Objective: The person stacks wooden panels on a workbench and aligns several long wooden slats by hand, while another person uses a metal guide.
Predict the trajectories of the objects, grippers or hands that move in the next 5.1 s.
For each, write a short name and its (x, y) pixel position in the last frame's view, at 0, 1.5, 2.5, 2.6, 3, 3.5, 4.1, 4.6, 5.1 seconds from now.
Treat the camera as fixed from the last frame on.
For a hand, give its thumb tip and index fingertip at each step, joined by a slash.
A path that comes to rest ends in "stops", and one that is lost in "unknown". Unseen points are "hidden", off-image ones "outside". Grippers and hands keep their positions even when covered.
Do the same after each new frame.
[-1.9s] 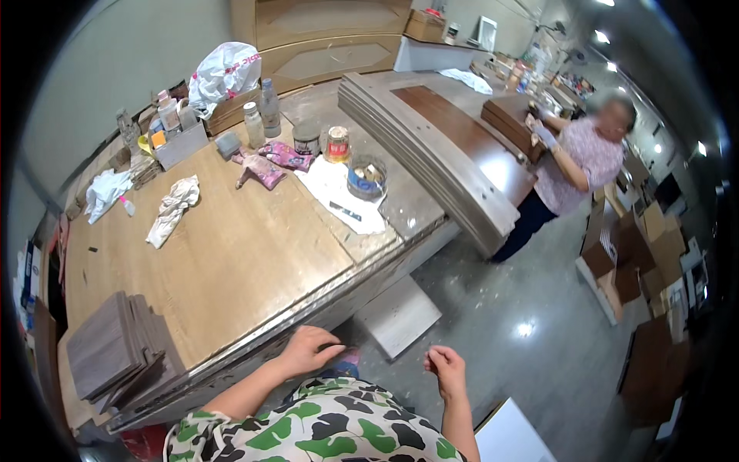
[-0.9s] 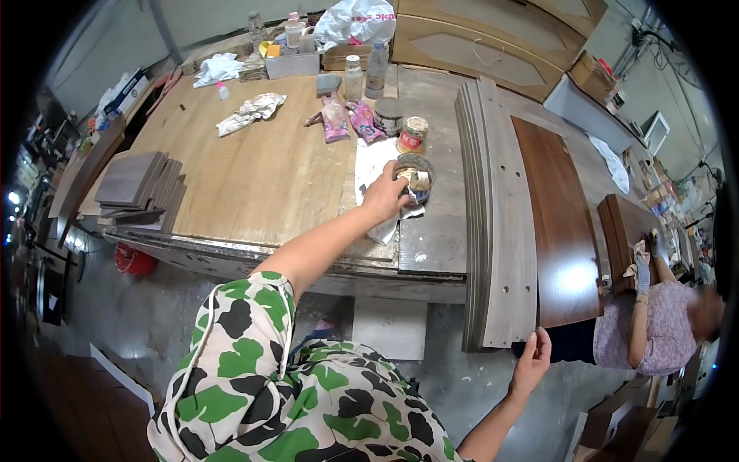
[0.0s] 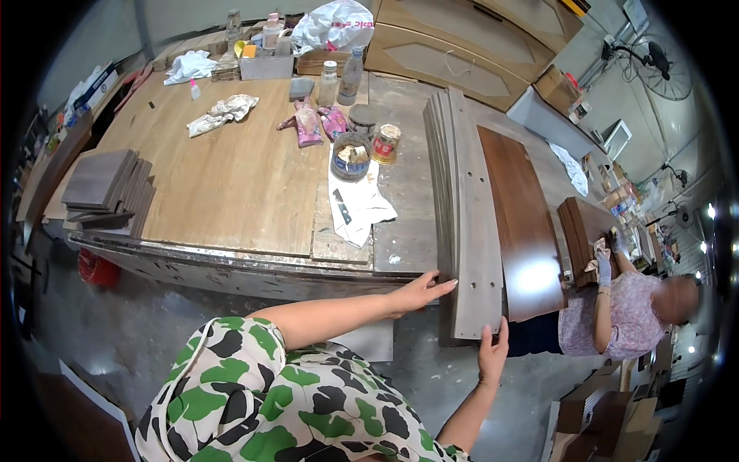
bunch of long grey wooden slats: (473, 208) (456, 219) (469, 210) (469, 205) (475, 205) (468, 214) (465, 213) (455, 202) (463, 218)
left hand: (454, 284)/(436, 274) (438, 279)/(436, 279) (330, 256)/(333, 254) (262, 215)/(250, 201) (142, 185)/(120, 177) (376, 279)/(378, 276) (451, 281)/(447, 288) (407, 269)/(417, 280) (436, 284)/(436, 283)
right hand: (486, 327)/(502, 316) (455, 328)/(486, 315) (484, 317)/(505, 307) (480, 305)/(503, 293) (485, 311)/(504, 298) (465, 310)/(479, 289) (467, 320)/(497, 299) (480, 343)/(508, 319) (457, 359)/(487, 338)

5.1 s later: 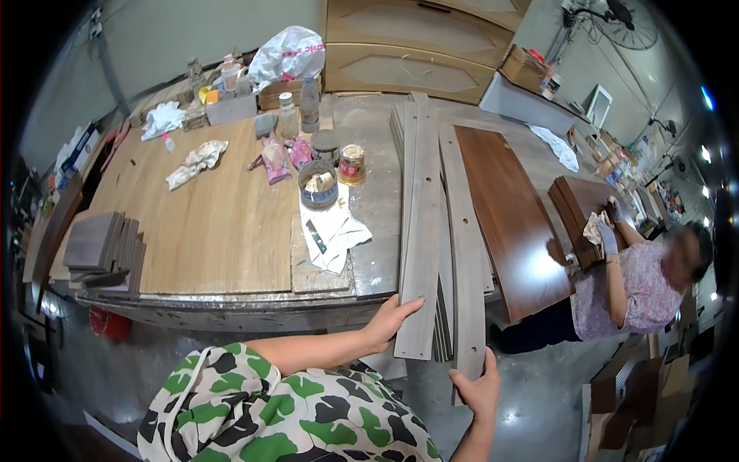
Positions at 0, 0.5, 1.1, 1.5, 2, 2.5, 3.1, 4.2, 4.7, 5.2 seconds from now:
bunch of long grey wooden slats: (436, 225) (437, 228) (436, 236) (427, 233) (400, 236) (341, 280) (221, 279) (246, 254) (247, 255) (237, 260)
left hand: (419, 299)/(422, 297) (429, 293)/(435, 297) (442, 303)/(434, 296) (425, 298)/(413, 283) (385, 314)/(390, 282) (279, 380)/(294, 330) (140, 324)/(166, 287) (180, 308)/(199, 260) (186, 308)/(200, 268) (181, 302)/(184, 273)
right hand: (454, 371)/(485, 345) (429, 352)/(462, 331) (466, 325)/(468, 316) (449, 337)/(432, 330) (408, 352)/(404, 327) (397, 218)/(376, 208) (296, 274)/(296, 250) (292, 269)/(278, 254) (291, 264)/(275, 252) (304, 272)/(293, 281)

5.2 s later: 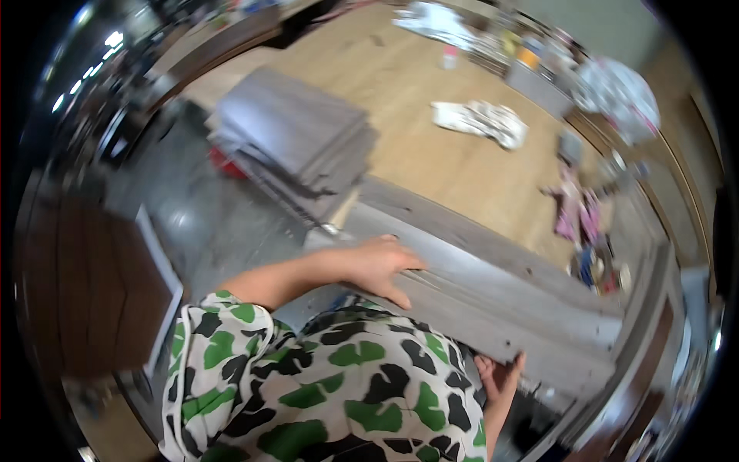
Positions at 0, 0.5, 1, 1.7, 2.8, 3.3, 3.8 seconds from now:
bunch of long grey wooden slats: (485, 295) (462, 285) (464, 289) (472, 291) (479, 305) (502, 304) (515, 306)
stack of short grey wooden panels: (291, 129) (290, 134) (295, 131) (300, 90) (300, 69) stops
left hand: (399, 302)/(418, 263) (312, 210)/(311, 218) (326, 190)/(323, 214) (363, 111)/(365, 122) (435, 109)/(429, 121) (479, 282)/(492, 263) (487, 285)/(485, 263)
right hand: (523, 350)/(501, 335) (530, 351)/(514, 333) (519, 353)/(513, 341) (520, 359)/(506, 345) (517, 366)/(503, 350) (506, 352)/(497, 332) (497, 338)/(489, 317)

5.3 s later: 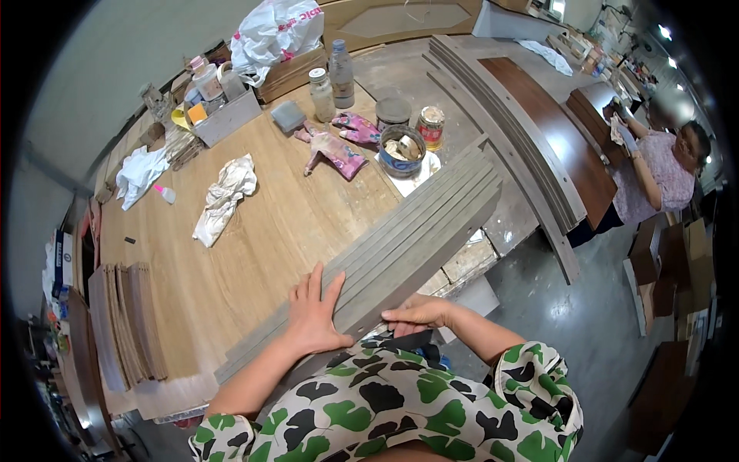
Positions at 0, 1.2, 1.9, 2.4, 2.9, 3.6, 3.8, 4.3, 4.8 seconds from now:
round blue tin of putty: (401, 151) (401, 151) (401, 151) (401, 151) (401, 151) (350, 150) (347, 138) stops
bunch of long grey wooden slats: (375, 263) (365, 295) (344, 304) (345, 282) (324, 289) (310, 285) (311, 287) (307, 297) (304, 293)
flat white cloth: (418, 176) (418, 176) (418, 176) (418, 176) (418, 176) (418, 176) (418, 176) (377, 183) (402, 146)
left hand: (350, 340)/(340, 274) (232, 400)/(214, 397) (210, 367)/(217, 360) (182, 358)/(190, 352) (202, 317)/(197, 314) (320, 285)/(291, 264) (322, 290)/(295, 263) (342, 316)/(312, 263) (331, 317)/(322, 264)
right hand: (384, 315)/(393, 329) (484, 149)/(479, 141) (493, 157)/(484, 151) (480, 173)/(468, 170) (453, 193)/(452, 182) (360, 153)/(366, 150) (362, 137)/(376, 132) (397, 189)/(402, 183) (421, 153)/(428, 155)

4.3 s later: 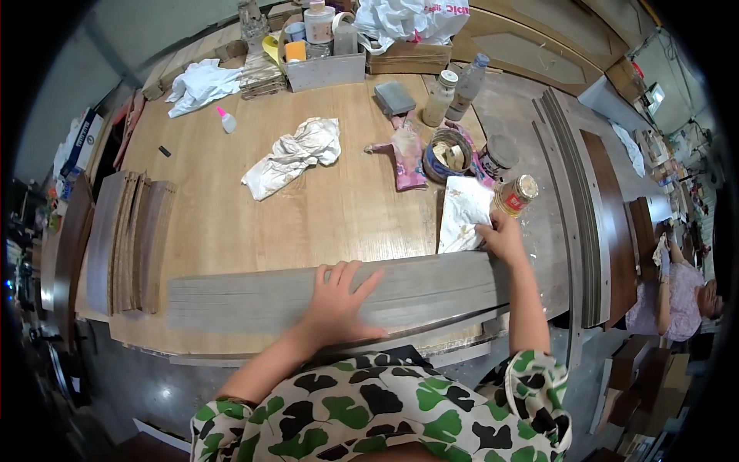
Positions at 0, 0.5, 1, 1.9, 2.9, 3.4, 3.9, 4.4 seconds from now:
bunch of long grey wooden slats: (358, 300) (355, 293) (366, 273) (355, 272) (307, 284) (294, 286) (299, 279) (345, 278)
flat white cloth: (465, 214) (506, 193) (584, 227) (561, 246) stops
left hand: (384, 331)/(379, 270) (370, 326)/(388, 275) (359, 300)/(373, 232) (345, 296)/(320, 235) (292, 303)/(265, 275) (269, 289)/(245, 265) (204, 266)/(174, 264) (192, 268)/(167, 266)
right hand: (476, 226)/(482, 222) (516, 206)/(520, 211) (585, 234)/(593, 234) (465, 273)/(483, 252) (405, 266)/(407, 242) unknown

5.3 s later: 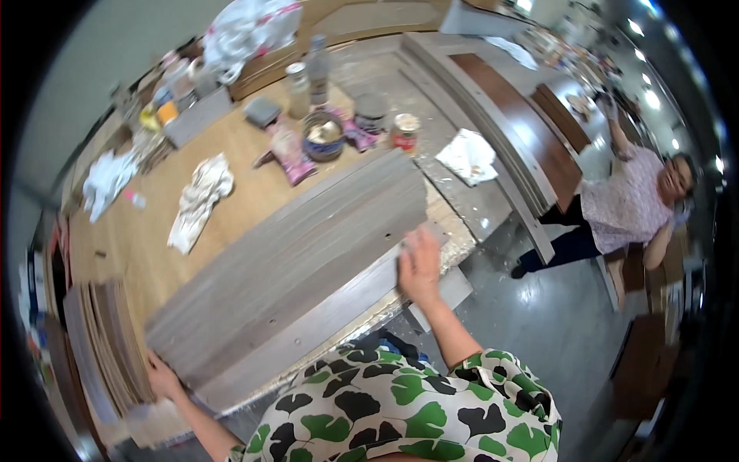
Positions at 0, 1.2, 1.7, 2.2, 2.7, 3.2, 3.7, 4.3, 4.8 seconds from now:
bunch of long grey wooden slats: (294, 271) (288, 276) (281, 282) (283, 281) (284, 276) (283, 276) (290, 282) stops
left hand: (150, 351)/(147, 356) (167, 338)/(157, 347) (166, 348)/(154, 347) (191, 345)/(176, 339) (192, 343)/(181, 333) (191, 342)/(172, 339) (230, 349)/(199, 337) (243, 353)/(208, 339) (239, 356)/(205, 342)
right hand: (404, 254)/(410, 235) (406, 268)/(403, 251) (405, 263)/(403, 248) stops

